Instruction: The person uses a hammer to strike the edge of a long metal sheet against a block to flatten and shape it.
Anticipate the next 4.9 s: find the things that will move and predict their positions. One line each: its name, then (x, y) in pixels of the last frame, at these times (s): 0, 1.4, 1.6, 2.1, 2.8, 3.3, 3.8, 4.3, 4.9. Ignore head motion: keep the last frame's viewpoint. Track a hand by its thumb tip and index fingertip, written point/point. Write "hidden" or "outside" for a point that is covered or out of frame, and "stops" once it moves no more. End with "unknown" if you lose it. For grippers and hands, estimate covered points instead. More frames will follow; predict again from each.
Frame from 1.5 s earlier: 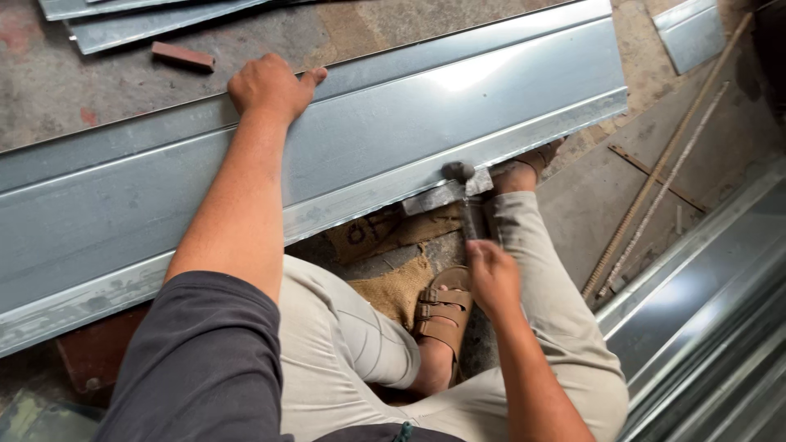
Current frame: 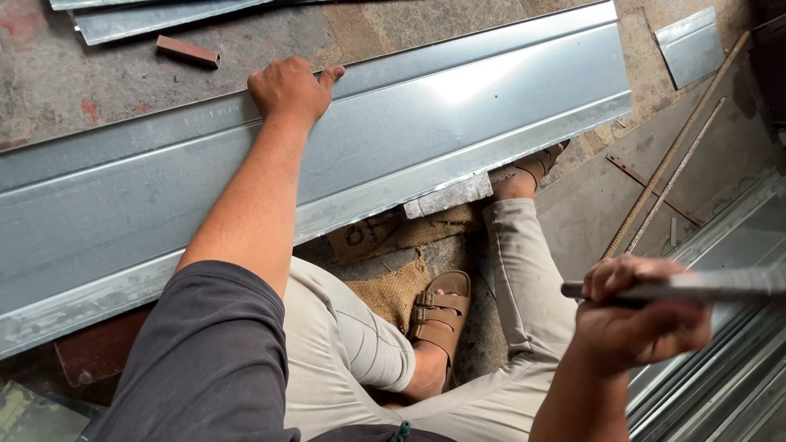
long galvanized metal sheet: (301, 156) (305, 159) (307, 159) (311, 158) (317, 156) (332, 147) (330, 153) (337, 148) (337, 148)
ball-peen hammer: (725, 286) (464, 215) (582, 188) (503, 201) (593, 195) (506, 197) (473, 211) (459, 220) (460, 217)
left hand: (342, 70)/(300, 90) (354, 69)/(316, 89) (351, 69)/(312, 89) (355, 69)/(316, 91) (348, 66)/(332, 78) (351, 66)/(334, 78) (352, 68)/(336, 82) (359, 69)/(343, 82) (358, 68)/(343, 80)
right hand: (640, 302)/(610, 291) (481, 249)/(479, 253) (564, 245)/(543, 254) (506, 243)/(490, 252) (573, 259)/(548, 264) (507, 245)/(498, 251) (476, 252)/(471, 258) (479, 257)/(477, 258) (469, 260)/(466, 261)

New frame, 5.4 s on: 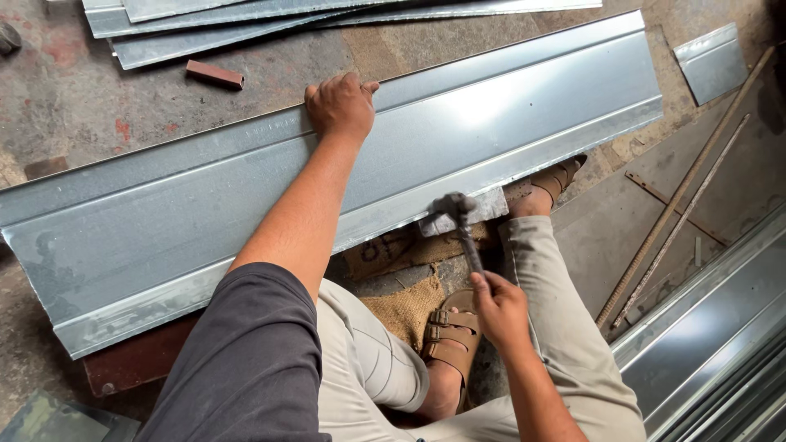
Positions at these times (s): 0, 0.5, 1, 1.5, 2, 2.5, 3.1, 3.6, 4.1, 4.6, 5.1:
long galvanized metal sheet: (354, 163) (355, 162) (362, 168) (380, 154) (388, 150) (384, 154) (390, 149) (392, 150) (391, 150) (392, 154) (395, 145)
ball-peen hammer: (464, 236) (465, 239) (472, 236) (522, 242) (625, 261) (674, 270) (629, 272) (693, 251) (598, 209) (552, 206) (506, 209)
left hand: (373, 83)/(359, 97) (377, 87)/(357, 94) (330, 108)/(292, 117) (349, 91)/(312, 112) (353, 87)/(319, 113) (353, 87)/(319, 108) (361, 90)/(325, 112) (365, 85)/(331, 108) (361, 84)/(329, 102) (362, 87)/(331, 105) (367, 86)/(335, 105)
right hand: (488, 272)/(489, 270) (469, 272)/(470, 277) (478, 273)/(475, 284) (513, 272)/(509, 274) (585, 292)/(561, 281) (598, 312)/(576, 288) (564, 302)/(547, 288) (610, 304)/(577, 289) (573, 271)/(549, 273) (549, 265)/(534, 262) (511, 247)/(500, 260)

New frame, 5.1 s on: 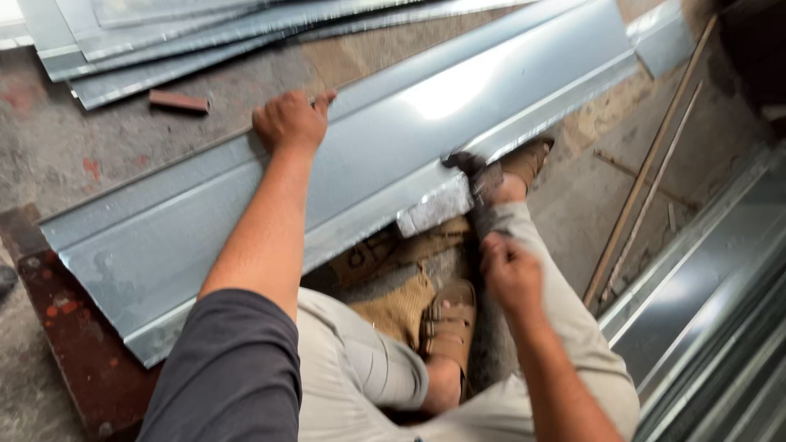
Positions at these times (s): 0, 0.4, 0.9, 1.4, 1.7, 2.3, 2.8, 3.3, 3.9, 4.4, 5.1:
long galvanized metal sheet: (368, 152) (369, 154) (385, 148) (385, 151) (377, 155) (385, 151) (386, 146) (393, 147) (392, 151) (369, 146) (362, 206)
ball-peen hammer: (480, 200) (478, 226) (589, 246) (641, 257) (469, 224) (458, 220) (446, 230) (455, 236) (431, 249) (418, 268) (395, 299)
left hand: (333, 100)/(305, 121) (338, 97)/(310, 118) (343, 98)/(316, 123) (345, 97)/(317, 120) (343, 94)/(314, 113) (345, 112)/(314, 103) (342, 96)/(305, 110) (344, 95)/(310, 113) (346, 95)/(313, 109) (300, 88)/(265, 107) (294, 173)/(221, 205)
right hand: (489, 236)/(482, 250) (471, 264)/(470, 266) (525, 271)/(511, 264) (581, 303)/(551, 287) (479, 268)/(472, 274) (472, 263)/(468, 267) (460, 269)/(461, 273) (463, 272)/(458, 270) (445, 281)/(443, 299) (412, 301)/(416, 308) (425, 232)/(405, 235)

